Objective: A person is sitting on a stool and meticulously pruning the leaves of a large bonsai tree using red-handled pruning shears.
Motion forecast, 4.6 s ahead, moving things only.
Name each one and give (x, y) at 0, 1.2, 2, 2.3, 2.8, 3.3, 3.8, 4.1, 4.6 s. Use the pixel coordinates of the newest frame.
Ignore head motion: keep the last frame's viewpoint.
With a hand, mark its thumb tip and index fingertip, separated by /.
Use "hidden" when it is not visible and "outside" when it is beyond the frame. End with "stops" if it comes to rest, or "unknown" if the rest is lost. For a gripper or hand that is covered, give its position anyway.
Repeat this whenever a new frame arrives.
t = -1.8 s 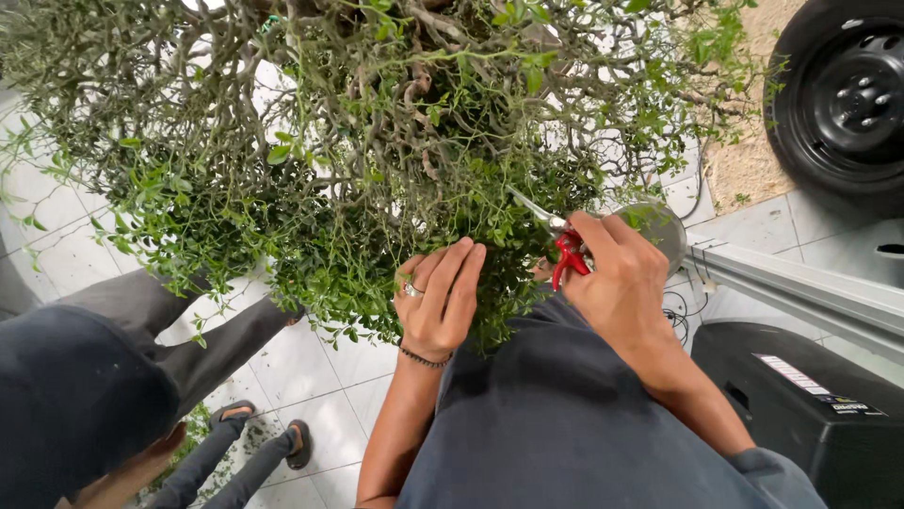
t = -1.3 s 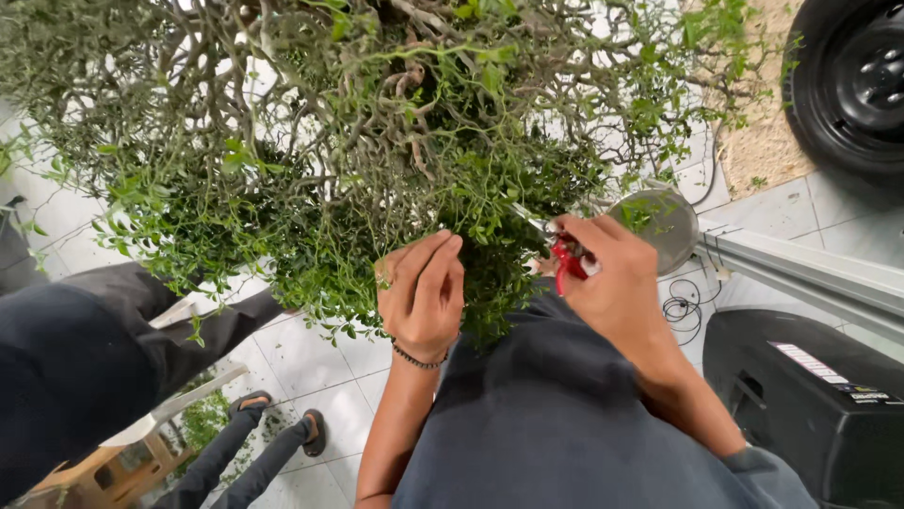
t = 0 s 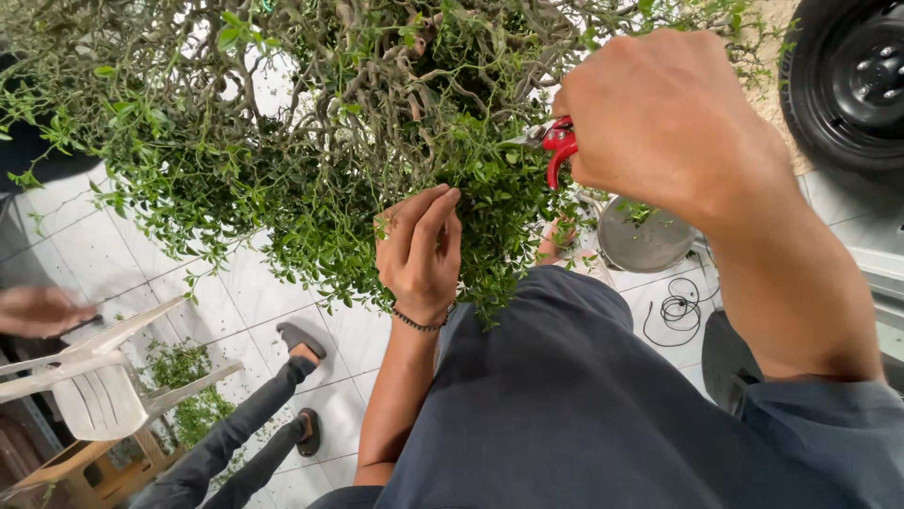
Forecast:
red-handled pruning shears: (557, 139) (545, 138) (559, 168) (550, 176) (560, 190) (561, 205) (532, 213) (554, 191) (553, 190)
left hand: (452, 210)/(457, 202) (457, 209)/(458, 201) (456, 205)/(458, 201) (460, 206)/(461, 202) (457, 202)/(464, 200) (471, 206)/(476, 198) (476, 208)/(479, 200) (478, 210)/(480, 197) (468, 215)/(473, 200)
right hand: (614, 148)/(610, 149) (595, 142)/(601, 145) (600, 194)/(590, 189) (593, 211)/(582, 201) (586, 224)/(590, 206) (575, 243)/(574, 192) (545, 246)/(544, 210) (568, 222)/(571, 180) (572, 216)/(565, 178)

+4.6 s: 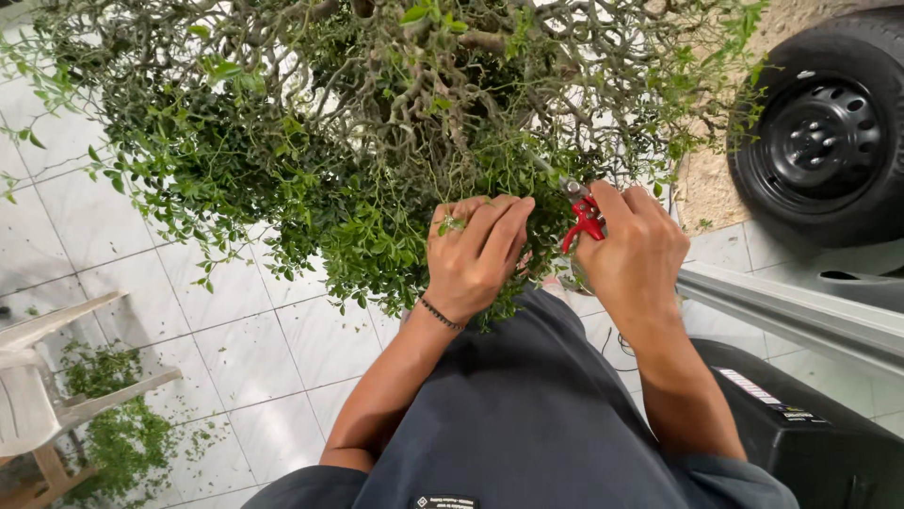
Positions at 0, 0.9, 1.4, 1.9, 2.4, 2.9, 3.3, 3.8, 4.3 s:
red-handled pruning shears: (582, 206) (584, 189) (583, 185) (589, 173) (584, 167) (606, 183) (600, 176) stops
right hand: (596, 233)/(597, 197) (626, 193)/(601, 169) (627, 180)/(597, 154) (614, 164)/(605, 151) (618, 160)/(592, 146) (604, 205)/(596, 190) (616, 191)/(600, 164) (617, 189)/(595, 162) (609, 193)/(590, 167)

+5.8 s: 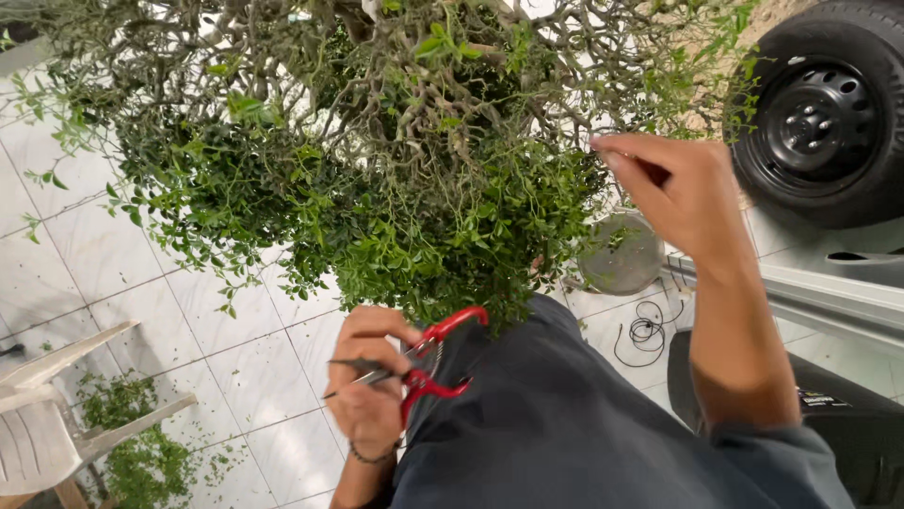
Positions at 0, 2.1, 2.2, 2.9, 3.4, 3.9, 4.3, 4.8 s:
red-handled pruning shears: (412, 366) hidden hidden hidden hidden (549, 392) (625, 320) (589, 245)
right hand: (615, 166)/(598, 152) (534, 166)/(536, 159) (536, 154)/(537, 149) (790, 320)/(789, 329) (675, 290)/(686, 296) (541, 388)/(514, 330) (606, 338)/(627, 302) (616, 259)/(616, 220)

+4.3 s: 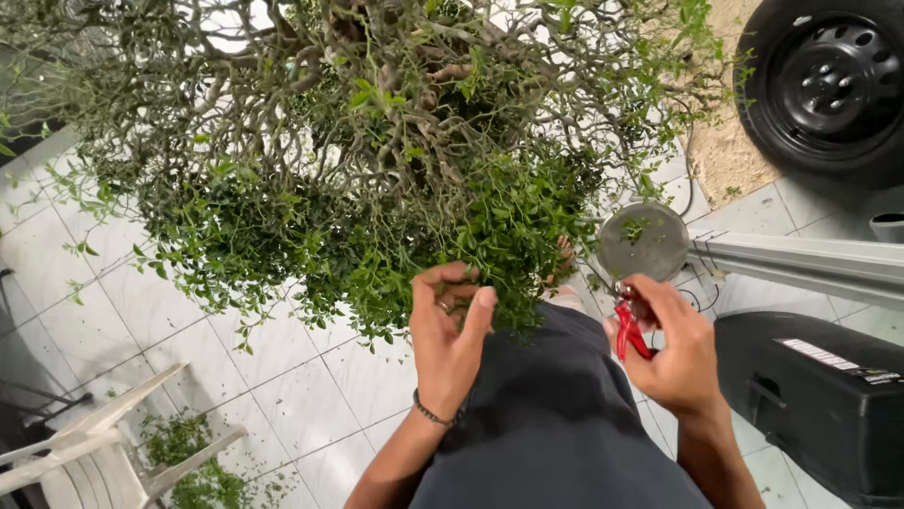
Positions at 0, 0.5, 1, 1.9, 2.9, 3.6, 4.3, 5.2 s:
red-handled pruning shears: (626, 314) (571, 244) (561, 248) (587, 255) (573, 259) (560, 259) (537, 190) (716, 225)
left hand: (481, 299)/(463, 291) (495, 254)/(500, 244) (496, 254)/(494, 256) (489, 253)/(500, 235) (487, 254)/(501, 233) (487, 255)/(499, 234) (483, 255)/(501, 240) (382, 291)/(395, 270)
right hand: (608, 334)/(626, 295) (601, 255)/(592, 217) (588, 267)/(575, 221) (613, 268)/(605, 234) (593, 266)/(581, 242) (585, 273)/(565, 247) (562, 215)/(557, 178) (714, 260)/(726, 214)

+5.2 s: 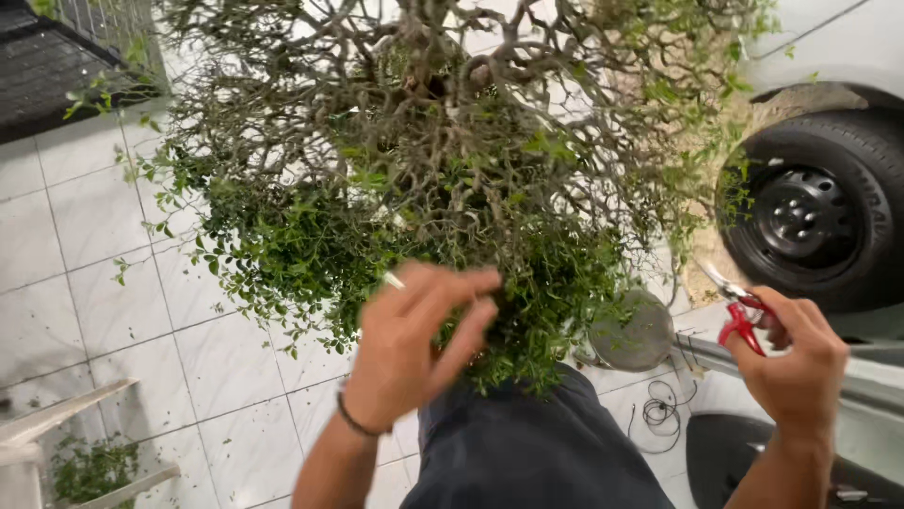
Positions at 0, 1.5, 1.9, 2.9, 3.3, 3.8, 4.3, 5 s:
red-handled pruning shears: (740, 307) (619, 213) (637, 210) (618, 207) (654, 202) (623, 212) (648, 215) (644, 268)
left hand: (494, 311)/(505, 295) (500, 396)/(522, 376) (454, 402)/(484, 381) (449, 417)/(462, 391) (435, 410)/(455, 389) (461, 404)/(484, 386) (447, 402)/(479, 386) (456, 400)/(481, 385)
right hand: (738, 338)/(750, 298) (643, 239)/(623, 207) (654, 231)/(646, 214) (634, 235)/(611, 201) (668, 230)/(653, 200) (647, 238)/(625, 200) (673, 245)/(653, 200) (659, 297)/(647, 261)

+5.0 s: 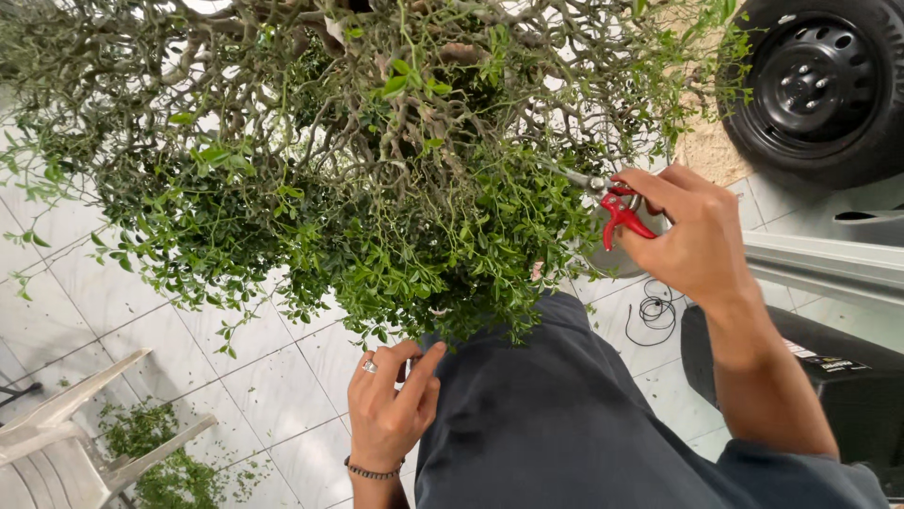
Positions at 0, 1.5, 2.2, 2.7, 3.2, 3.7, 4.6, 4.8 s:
red-handled pruning shears: (614, 198) (636, 197) (596, 308) (536, 290) (532, 285) (549, 284) (568, 286) (556, 283)
left hand: (415, 372)/(439, 355) (407, 361)/(433, 348) (480, 300)/(458, 276) (453, 279)/(461, 266) (464, 280)/(474, 267) (473, 282)/(474, 267) stops
right hand: (632, 230)/(617, 189) (645, 230)/(638, 197) (593, 324)/(594, 288) (545, 300)/(542, 272) (549, 295)/(537, 272) (578, 306)/(560, 264) (596, 300)/(579, 264) (584, 298)/(571, 262)

